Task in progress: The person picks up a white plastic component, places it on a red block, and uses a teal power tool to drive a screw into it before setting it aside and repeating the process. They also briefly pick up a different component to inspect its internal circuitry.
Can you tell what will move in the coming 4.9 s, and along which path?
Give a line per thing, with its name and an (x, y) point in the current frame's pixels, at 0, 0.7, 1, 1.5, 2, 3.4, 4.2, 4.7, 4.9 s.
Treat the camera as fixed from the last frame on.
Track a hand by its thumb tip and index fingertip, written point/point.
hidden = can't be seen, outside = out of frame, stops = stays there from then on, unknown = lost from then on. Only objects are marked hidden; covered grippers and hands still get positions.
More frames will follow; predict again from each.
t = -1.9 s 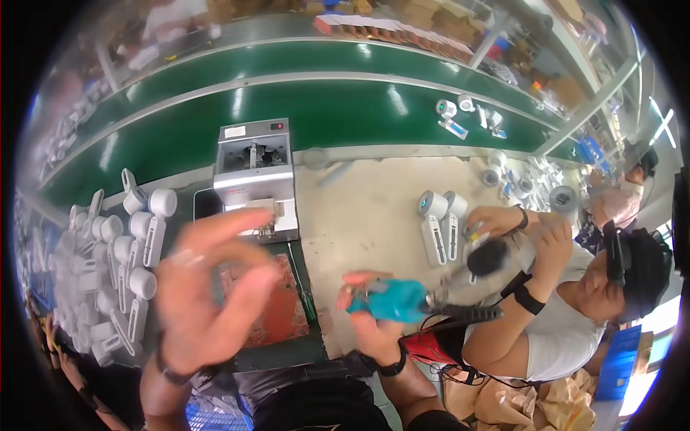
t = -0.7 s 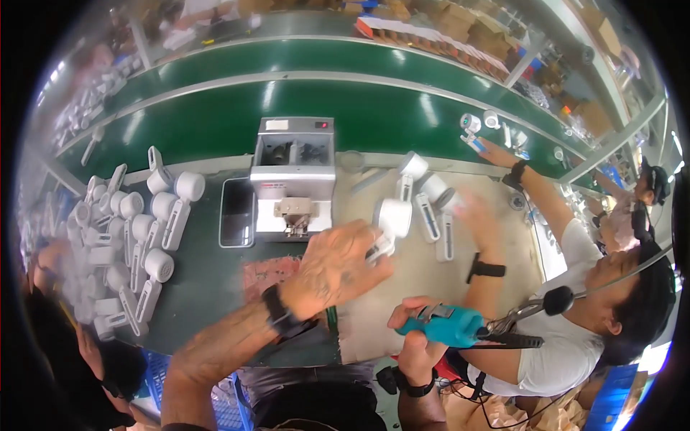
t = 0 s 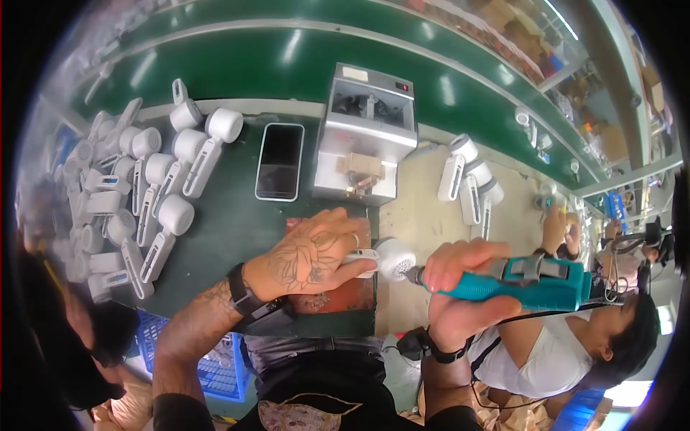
teal electric screwdriver: (507, 284) (412, 152) (447, 149) (449, 154) (453, 198) (456, 217) (454, 227) (468, 193) (437, 149)
white plastic handheld fan: (374, 260) (350, 251) (358, 250) (354, 251) (348, 255) (348, 255) (360, 257) (356, 253) (349, 254)
left hand: (366, 267)/(368, 246) (360, 271)/(361, 239) (361, 270)/(362, 239) (363, 270)/(362, 240) (349, 244)/(349, 230) (352, 250)/(349, 231) (362, 274)/(369, 247) (358, 266)/(359, 240) (353, 263)/(360, 240)
right hand: (519, 314)/(467, 259) (391, 157)/(376, 155) (411, 149)/(395, 133) (421, 154)/(395, 142) (464, 208)/(406, 178) (454, 236)/(407, 195) (432, 233)/(415, 221) (436, 192)/(413, 165) (402, 142)/(387, 143)

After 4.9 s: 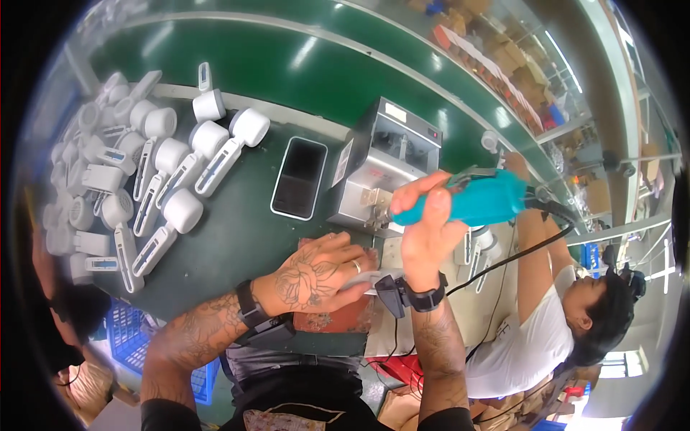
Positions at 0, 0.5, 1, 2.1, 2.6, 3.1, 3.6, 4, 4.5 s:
teal electric screwdriver: (468, 203) (486, 230) (461, 219) (456, 290) (495, 257) (481, 264) (477, 264) stops
white plastic handheld fan: (370, 281) (377, 280) (369, 281) (365, 282) (377, 296) (316, 251) (308, 251) (306, 251) (275, 243)
left hand: (361, 287)/(371, 266) (359, 284)/(372, 266) (359, 283)/(370, 263) (360, 293)/(373, 269) (354, 309)/(370, 291) (284, 275)/(312, 266) (265, 269)/(296, 271) (265, 268)/(295, 273) (238, 265)/(265, 266)
right hand: (444, 193)/(422, 187) (462, 222)/(439, 200) (436, 215)/(417, 210) (440, 305)/(424, 279) (494, 248)/(484, 235) (470, 255)/(463, 240) (467, 259)/(457, 238) stops

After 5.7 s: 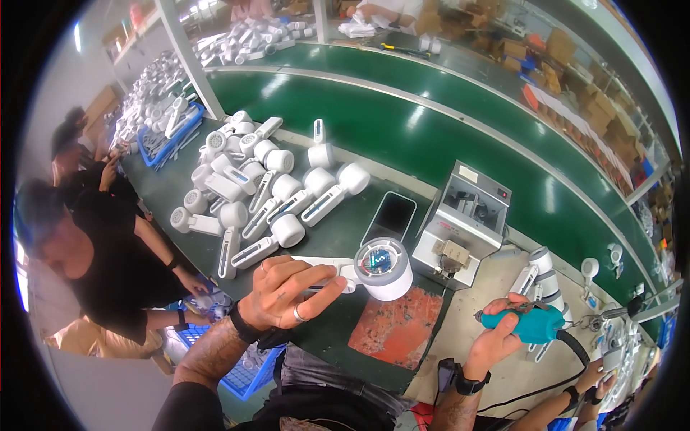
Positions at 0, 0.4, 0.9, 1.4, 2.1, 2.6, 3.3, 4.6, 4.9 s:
teal electric screwdriver: (526, 322) (525, 323) (525, 322) (528, 321) (517, 322) (515, 365) (511, 396) (523, 376) (523, 342)
white plastic handheld fan: (357, 272) (356, 272) (359, 272) (308, 217) (218, 211) hidden hidden hidden hidden
white plastic handheld fan: (533, 269) (533, 269) (533, 269) (533, 269) (533, 269) (533, 269) (542, 271) (449, 317) (442, 324)
left hand: (324, 278)/(340, 282) (323, 278)/(339, 283) (329, 281)/(342, 283) (294, 238)/(289, 220) (215, 197)/(207, 180) (486, 312)/(486, 299) (535, 283)/(531, 269) (433, 321)/(439, 306) (431, 328)/(436, 316)
right hand: (513, 314)/(514, 296) (513, 314)/(513, 296) (513, 314)/(513, 296) (519, 315)/(517, 295) (503, 312)/(507, 296) (500, 368)/(502, 338) (496, 404)/(502, 369) (514, 391)/(502, 350) (532, 358)/(513, 300)

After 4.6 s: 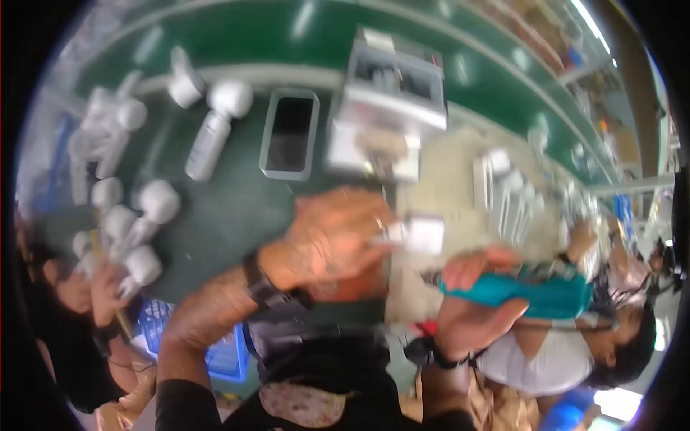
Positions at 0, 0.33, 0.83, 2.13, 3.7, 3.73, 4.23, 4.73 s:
teal electric screwdriver: (517, 291) (517, 261) (519, 256) (492, 213) (499, 247) (497, 246) (477, 249) (504, 281)
white plastic handheld fan: (403, 234) (398, 245) (397, 251) (388, 240) (388, 238) (387, 236) (383, 237) (388, 254)
left hand: (385, 242)/(386, 224) (386, 252)/(387, 236) (384, 262)/(388, 241) (379, 257)/(379, 224) (374, 245)/(378, 221) (373, 245)/(378, 221) (372, 246)/(378, 225) (369, 268)/(381, 242)
right hand: (513, 312)/(481, 261) (537, 284)/(486, 204) (537, 294)/(480, 197) (480, 223)/(447, 179) (477, 252)/(446, 206) (474, 255)/(444, 209) (449, 260)/(430, 223) (486, 294)/(456, 250)

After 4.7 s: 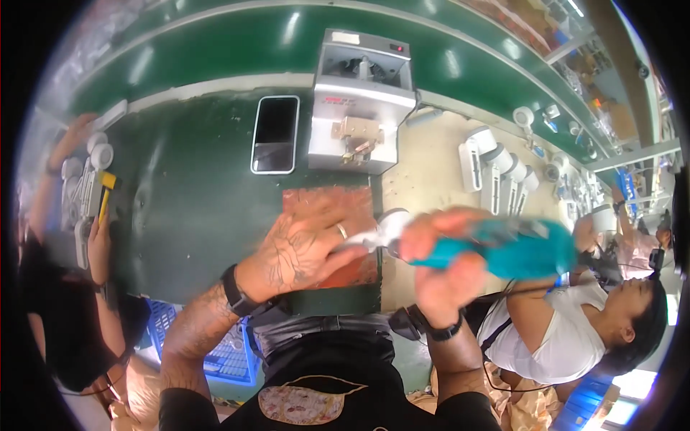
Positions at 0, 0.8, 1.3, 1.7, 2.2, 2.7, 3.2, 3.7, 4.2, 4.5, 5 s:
teal electric screwdriver: (496, 247) (514, 309) (496, 321) (499, 244) (503, 275) (505, 242) (493, 235) (494, 240) (504, 246) (496, 145) (428, 113)
white plastic handheld fan: (375, 235) (139, 169) stops
white plastic handheld fan: (472, 155) (472, 155) (461, 147) (463, 186) (403, 235) (381, 240) (377, 239) (375, 243) (381, 236) (370, 227) (355, 220)
left hand: (356, 251)/(367, 222) (214, 177)/(207, 152) (477, 151)/(439, 141) (453, 209)/(445, 190) (378, 248)/(388, 225) (376, 251)/(381, 226) (373, 253)/(369, 230) (376, 257)/(363, 241) (377, 247)/(378, 224) (362, 239)/(364, 210) (359, 237)/(360, 198)
right hand: (475, 261)/(440, 218) (500, 333)/(471, 283) (477, 342)/(450, 292) (487, 255)/(473, 220) (479, 285)/(454, 237) (502, 265)/(443, 203) (484, 257)/(433, 195) (486, 274)/(436, 188) (496, 271)/(447, 188) (478, 144)/(431, 112) (398, 109)/(381, 112)

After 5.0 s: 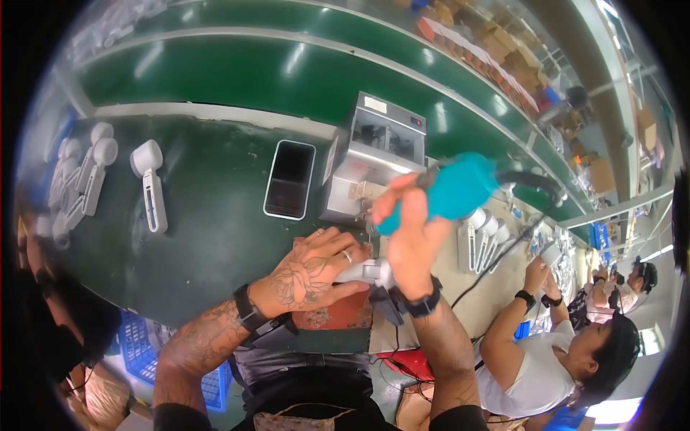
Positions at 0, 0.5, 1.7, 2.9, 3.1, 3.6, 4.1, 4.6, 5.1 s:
teal electric screwdriver: (444, 195) (461, 247) (485, 248) (493, 350) (501, 347) (486, 350) (480, 323) (488, 315) (492, 216)
white plastic handheld fan: (368, 273) (371, 274) (375, 271) (346, 303) (203, 193) (166, 173) stops
white plastic handheld fan: (468, 233) (468, 233) (468, 233) (468, 233) (468, 233) (445, 231) (426, 247) (381, 278) (376, 274)
left hand: (361, 285)/(367, 251) (366, 289)/(364, 262) (361, 273)/(365, 254) (312, 310)/(327, 284) (193, 227)/(190, 200) (449, 262)/(446, 238) (415, 277)/(433, 258) (366, 284)/(378, 267) (370, 290)/(375, 260)
right hand: (424, 190)/(404, 185) (436, 251)/(415, 228) (464, 246)/(436, 221) (515, 363)/(478, 332) (495, 360)/(463, 330) (470, 370)/(445, 335) (462, 331)/(448, 301) (475, 328)/(452, 288) (472, 213)/(439, 184)

